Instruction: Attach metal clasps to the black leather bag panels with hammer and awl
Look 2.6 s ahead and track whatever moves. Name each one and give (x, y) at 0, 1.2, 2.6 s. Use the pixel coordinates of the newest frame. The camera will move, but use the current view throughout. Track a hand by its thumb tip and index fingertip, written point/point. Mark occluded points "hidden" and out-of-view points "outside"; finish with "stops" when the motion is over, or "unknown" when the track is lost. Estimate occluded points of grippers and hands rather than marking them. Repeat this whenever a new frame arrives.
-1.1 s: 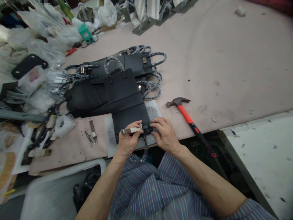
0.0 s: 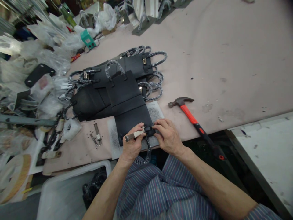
red and black claw hammer: (192, 120) (192, 120) (167, 145)
two-pronged metal punch: (135, 135) (138, 130) (145, 125)
right hand: (156, 133)/(152, 129) (160, 132)/(156, 126) (183, 148)/(189, 151)

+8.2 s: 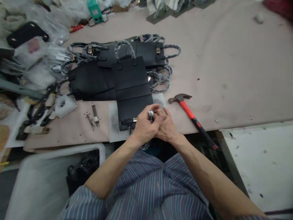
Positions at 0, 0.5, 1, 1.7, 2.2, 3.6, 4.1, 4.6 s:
two-pronged metal punch: (151, 116) hidden hidden (76, 124) stops
flat metal chisel punch: (95, 114) (95, 114) (95, 114) (95, 114) (95, 114) (95, 114) (95, 114) (102, 110)

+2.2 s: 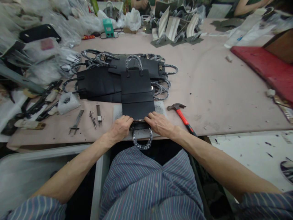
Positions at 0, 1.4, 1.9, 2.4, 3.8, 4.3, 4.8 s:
flat metal chisel punch: (99, 114) (99, 114) (99, 114) (111, 109) (128, 118) (132, 117) (130, 116)
left hand: (128, 124)/(132, 125) (92, 120)/(95, 119) (103, 117)/(97, 120) (118, 110)/(115, 112) (135, 120)/(135, 119) (138, 120)/(138, 118) (138, 119)/(138, 118)
right hand: (150, 122)/(147, 123) (153, 128)/(146, 119) (155, 127)/(147, 119) stops

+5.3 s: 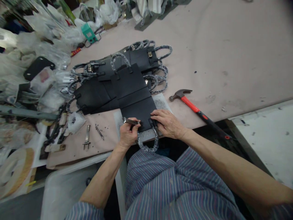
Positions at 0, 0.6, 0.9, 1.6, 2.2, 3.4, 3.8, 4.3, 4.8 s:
red and black claw hammer: (196, 110) (192, 111) (191, 113) (162, 135) (183, 110) stops
flat metal chisel punch: (131, 122) (135, 123) (137, 122) (138, 123) (136, 122) (129, 126) (120, 119) (130, 125) (131, 124)
left hand: (138, 124)/(138, 122) (139, 126)/(140, 124) (139, 126)/(140, 124) (140, 126)/(141, 124) (140, 126)/(140, 121) (137, 125)/(136, 123) (131, 120)/(130, 119) (140, 124)/(138, 121) (140, 124)/(139, 121)
right hand: (158, 124)/(149, 120) (195, 118)/(198, 119) (185, 113)/(188, 119) (167, 135)/(178, 140) (174, 115)/(173, 108) (151, 120)/(147, 116) stops

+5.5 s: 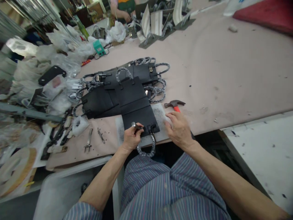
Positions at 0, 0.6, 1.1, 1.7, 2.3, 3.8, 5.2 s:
red and black claw hammer: (180, 117) (189, 112) (188, 117) (187, 120) stops
flat metal chisel punch: (137, 126) (140, 123) (142, 124) (142, 124) (120, 119) (109, 130) (109, 130)
thin metal awl punch: (101, 136) (101, 136) (101, 136) (101, 136) (101, 136) (100, 131) (134, 127)
left hand: (141, 130)/(143, 128) (142, 130)/(143, 129) (142, 130)/(144, 129) (143, 131)/(143, 129) (126, 118)/(127, 120) (102, 128)/(100, 129) (137, 125)/(137, 126)
right hand: (166, 123)/(165, 117) (181, 117)/(182, 123) unknown

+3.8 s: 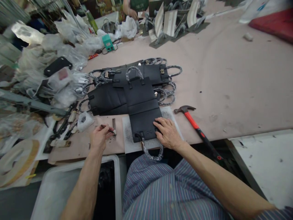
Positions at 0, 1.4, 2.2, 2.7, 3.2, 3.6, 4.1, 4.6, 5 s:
red and black claw hammer: (196, 128) (196, 128) (196, 128) (196, 133) (176, 141) (182, 145) (195, 124) (197, 127) (197, 127)
thin metal awl punch: (107, 129) (143, 127) (146, 128) (147, 131) (148, 130) (149, 132) (147, 130) (142, 126) (120, 115)
left hand: (110, 126)/(108, 127) (146, 127)/(145, 127) (148, 129)/(149, 129) (149, 131)/(151, 132) (149, 131)/(151, 131) (149, 132)/(152, 132) (149, 131)/(152, 132) (146, 129)/(148, 131) (125, 116)/(126, 117)
right hand: (157, 132)/(153, 124) (157, 132)/(153, 123) (159, 129)/(157, 121) (192, 134)/(193, 133) (178, 140)/(185, 146) (180, 141)/(188, 147) (191, 124)/(191, 126) (155, 138)/(149, 128) (155, 138)/(150, 128)

